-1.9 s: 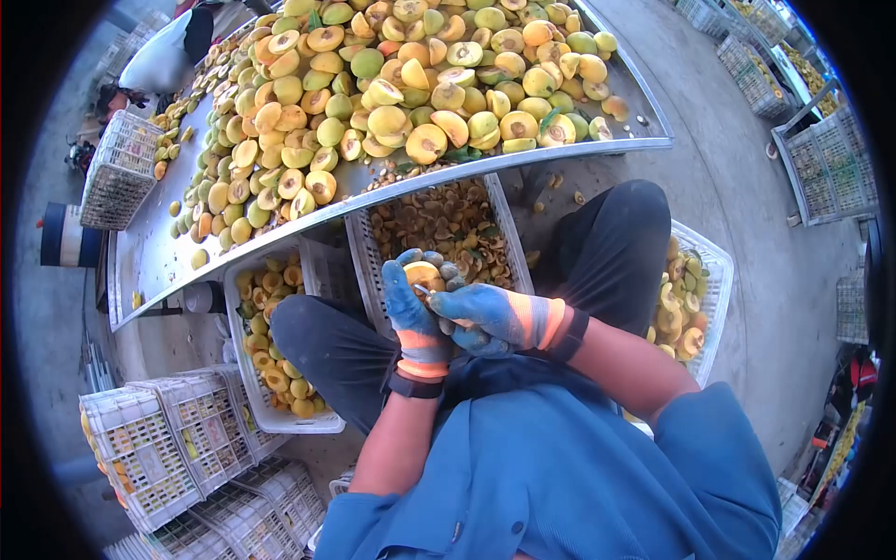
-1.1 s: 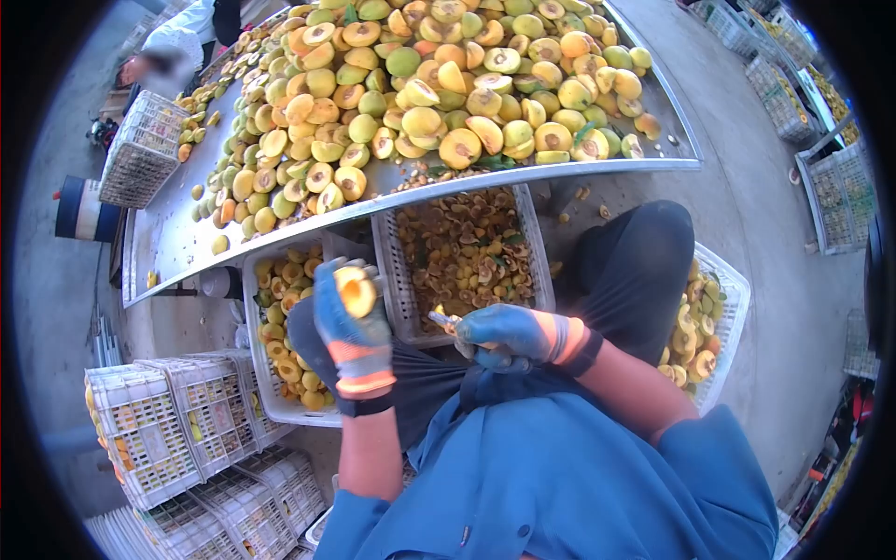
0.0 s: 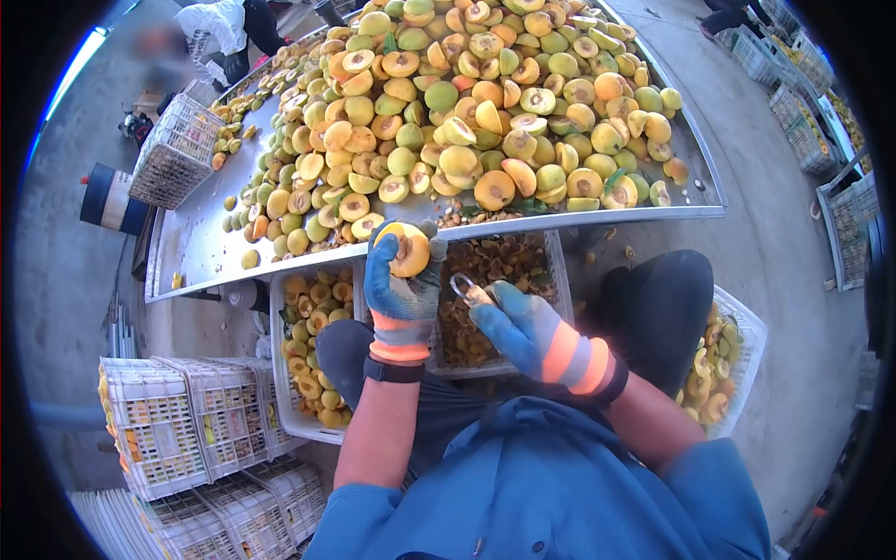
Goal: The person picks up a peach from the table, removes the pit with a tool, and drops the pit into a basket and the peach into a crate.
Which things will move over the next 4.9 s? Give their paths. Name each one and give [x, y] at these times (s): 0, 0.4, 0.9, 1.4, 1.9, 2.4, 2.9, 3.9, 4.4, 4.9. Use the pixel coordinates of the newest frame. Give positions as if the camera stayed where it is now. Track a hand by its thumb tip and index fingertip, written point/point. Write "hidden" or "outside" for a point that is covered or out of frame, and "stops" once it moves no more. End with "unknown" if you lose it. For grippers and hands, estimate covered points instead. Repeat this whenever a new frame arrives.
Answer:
metal loop pitting tool: [473, 294] [464, 313] [478, 326] [490, 335] [499, 346] [508, 350] [482, 304] [486, 327] stops
yellow peach half: [403, 249] [441, 307] [460, 315] [477, 317] [424, 309] hidden hidden hidden hidden hidden
yellow peach half: [367, 227] [367, 227] [367, 227] [367, 227] [367, 227] [367, 227] [372, 224] [468, 315] [467, 321] [469, 322]
left hand: [383, 238]/[393, 222] [406, 296]/[437, 276] [425, 297]/[464, 292] [443, 293]/[480, 295] [440, 305]/[431, 285] [350, 223]/[332, 222] [370, 223]/[370, 206] [451, 307]/[461, 287] [448, 313]/[464, 299] [453, 314]/[470, 301]
right hand: [484, 321]/[487, 316] [470, 338]/[464, 316] [485, 356]/[476, 343] [487, 345]/[490, 368] [512, 343]/[511, 378] [503, 351]/[519, 352] [485, 325]/[480, 324] [488, 339]/[477, 350] [490, 351]/[481, 345] [490, 349]/[475, 343]

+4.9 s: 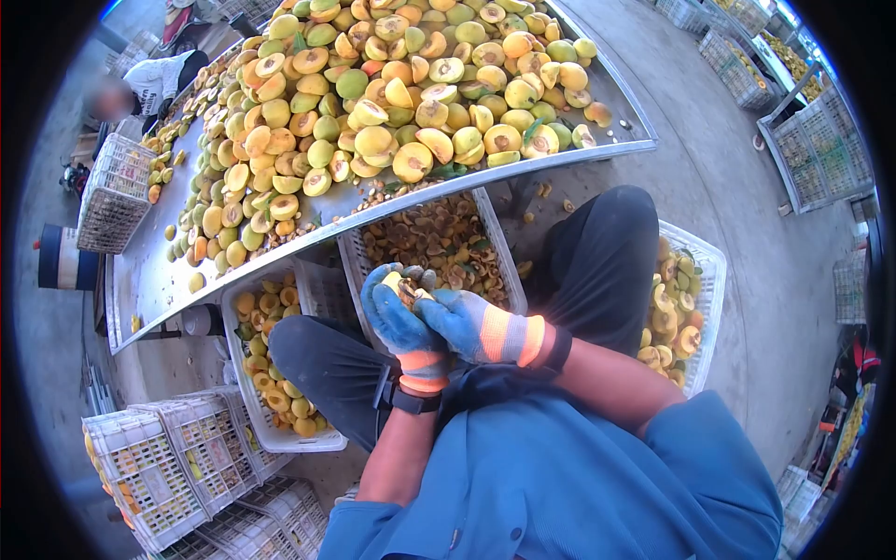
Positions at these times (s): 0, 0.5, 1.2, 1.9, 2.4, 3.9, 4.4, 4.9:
metal loop pitting tool: [420, 295] [422, 296] [434, 308] [445, 308] [446, 302] [414, 302] [416, 302] [418, 312]
yellow peach half: [398, 288] [406, 285] [423, 295] [362, 282] hidden hidden hidden hidden
yellow peach half: [372, 140] [372, 140] [372, 140] [372, 140] [372, 140] [394, 298] [399, 295] [404, 303]
left hand: [379, 283]/[397, 268] [389, 282]/[403, 269] [391, 279]/[421, 276] [341, 259]/[363, 248] [332, 188]/[312, 168] [375, 291]/[392, 270] [379, 290]/[399, 279] [394, 292]/[413, 285]
right hand: [426, 314]/[413, 312] [424, 317]/[413, 309] [432, 312]/[451, 340] [453, 299]/[463, 336] [445, 309]/[457, 308] [426, 326]/[419, 308] [432, 333]/[420, 310] [431, 335]/[421, 330]

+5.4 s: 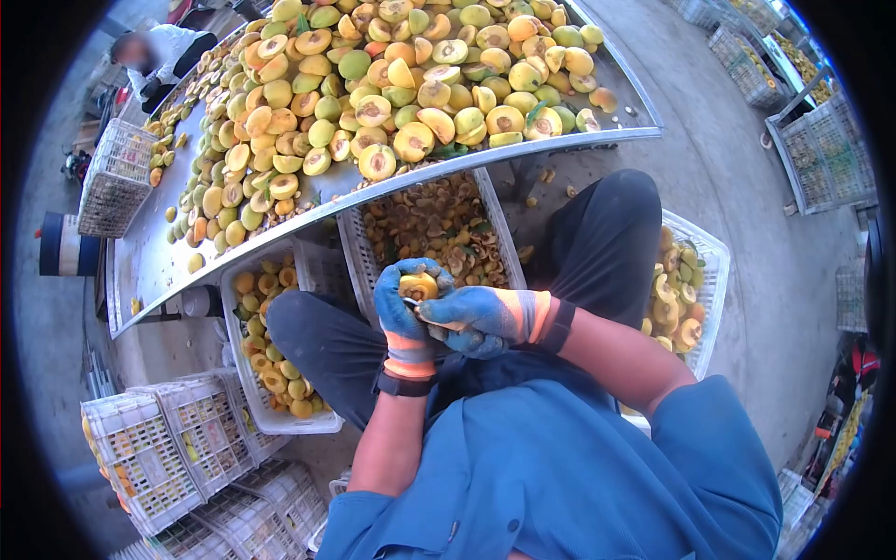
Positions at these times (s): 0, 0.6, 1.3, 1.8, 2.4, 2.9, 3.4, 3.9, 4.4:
metal loop pitting tool: [420, 307] [442, 302] [423, 208] [401, 259] [412, 273] [414, 282] [423, 288] [431, 304] [421, 312]
yellow peach half: [417, 288] [229, 299] hidden hidden hidden hidden hidden hidden hidden
yellow peach half: [377, 161] [377, 161] [342, 181] [374, 258] [389, 268] [399, 269] [414, 275] [425, 283] [371, 280]
left hand: [405, 274]/[422, 271] [231, 278]/[205, 276] [338, 181]/[342, 161] [343, 248]/[367, 224] [369, 259]/[390, 247] [392, 259]/[401, 250] [406, 260]/[417, 254] [389, 258]/[428, 264] [348, 254]/[377, 256]
right hand: [427, 306]/[444, 337] [441, 307]/[452, 308] [428, 233]/[428, 234] [417, 283]/[402, 266] [428, 304]/[417, 288] [416, 290]/[421, 314] [422, 290]/[440, 321] [432, 298]/[449, 328] [422, 305]/[443, 337]

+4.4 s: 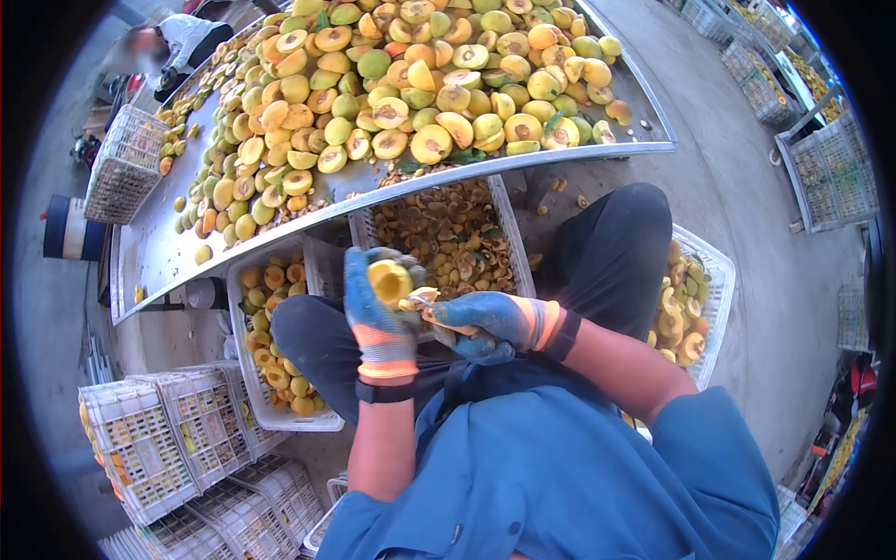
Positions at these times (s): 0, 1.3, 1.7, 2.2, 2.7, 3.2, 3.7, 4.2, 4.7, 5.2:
metal loop pitting tool: [437, 316] [466, 170] [432, 232] [424, 254] [430, 263] [434, 269] [428, 278] [429, 286] [428, 294] [431, 300]
yellow peach half: [430, 144] [405, 178] [406, 237] [392, 251] [404, 261] [408, 264] [410, 274] [413, 284] [416, 284] [423, 289]
left hand: [366, 254]/[394, 258] [395, 175]/[397, 150] [376, 234]/[397, 209] [362, 251]/[382, 218] [391, 258]/[397, 236] [403, 262]/[398, 240] [396, 271]/[403, 255] [429, 281]/[413, 268] [399, 275]/[412, 261] [415, 276]/[426, 265]
right hand: [438, 309]/[458, 342] [448, 191]/[443, 169] [423, 246]/[425, 232] [427, 265]/[418, 266] [434, 273]/[422, 293] [434, 267]/[426, 304] [436, 301]/[427, 294] [435, 308]/[425, 304] [425, 302]/[431, 330] [431, 307]/[443, 335]

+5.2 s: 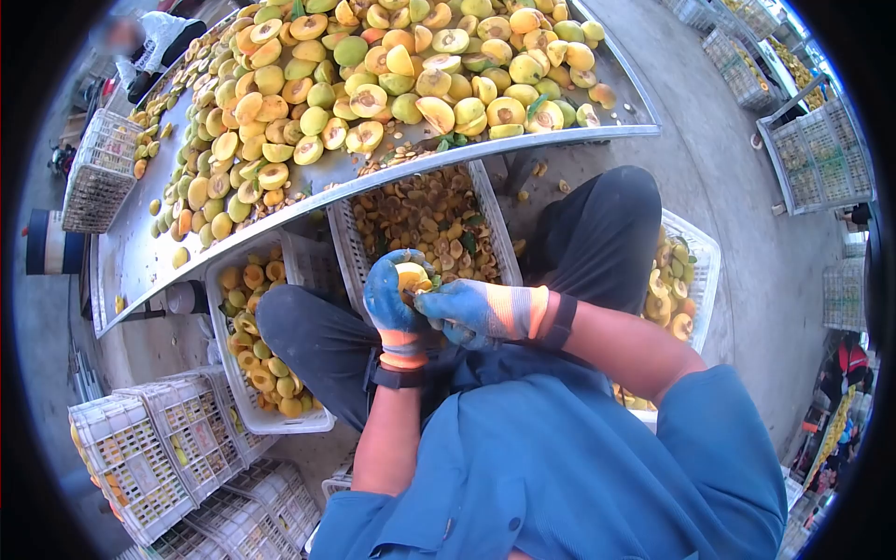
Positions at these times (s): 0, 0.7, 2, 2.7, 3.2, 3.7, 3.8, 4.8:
metal loop pitting tool: [419, 291] [435, 300] [444, 264] [394, 197] [407, 254] [413, 264] [413, 264] [419, 290]
yellow peach half: [410, 280] [432, 279] hidden hidden hidden hidden hidden hidden
yellow peach half: [364, 137] [364, 137] [364, 137] [372, 193] [388, 246] [393, 252] [393, 251] [407, 269]
left hand: [402, 267]/[412, 255] [414, 265]/[430, 256] [349, 132]/[334, 147] [343, 190]/[362, 160] [340, 234]/[383, 218] [343, 246]/[384, 224] [337, 246]/[381, 222] [354, 251]/[403, 245]
right hand: [419, 299]/[434, 328] [437, 300]/[456, 328] [460, 295]/[447, 278] [404, 219]/[403, 217] [414, 285]/[420, 275] [421, 286]/[414, 276] [426, 287]/[418, 274] [418, 294]/[427, 321]

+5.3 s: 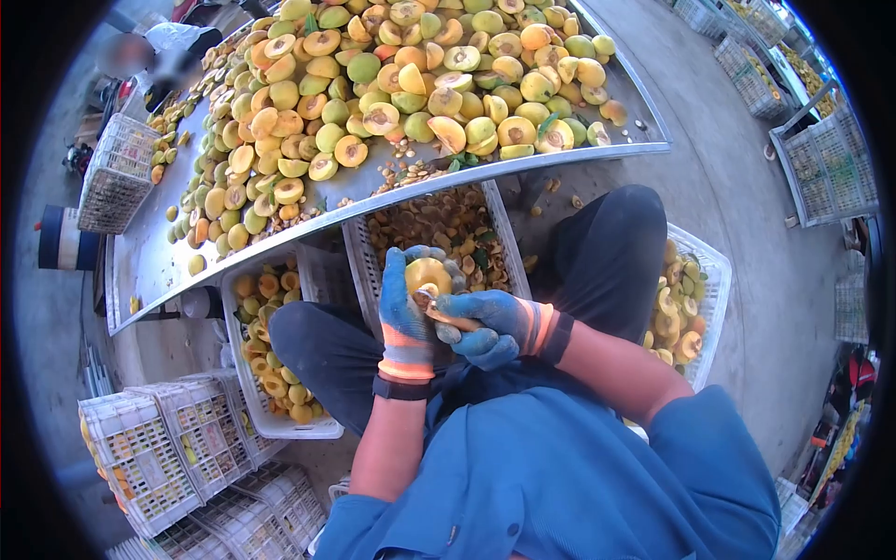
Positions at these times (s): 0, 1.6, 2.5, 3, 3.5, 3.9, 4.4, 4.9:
metal loop pitting tool: [440, 311] [399, 276] [413, 304] [436, 323] [445, 309] [465, 261] [399, 229] [398, 289]
yellow peach half: [351, 151] [380, 280] [399, 296] [421, 293] hidden hidden hidden hidden
yellow peach half: [381, 118] [381, 118] [381, 118] [381, 118] [381, 118] [387, 114] [362, 236] [377, 290]
left hand: [389, 251]/[421, 253] [389, 262]/[370, 250] [387, 278]/[391, 273] [382, 267]/[418, 275] [262, 238]/[245, 234] [391, 114]/[369, 107] [390, 225]/[355, 203] [392, 282]/[377, 269]
right hand: [441, 300]/[456, 335] [404, 295]/[407, 287] [421, 324]/[415, 327] [435, 311]/[453, 343] [444, 312]/[462, 313] [464, 266]/[475, 276] [409, 254]/[415, 249] [404, 312]/[409, 305]

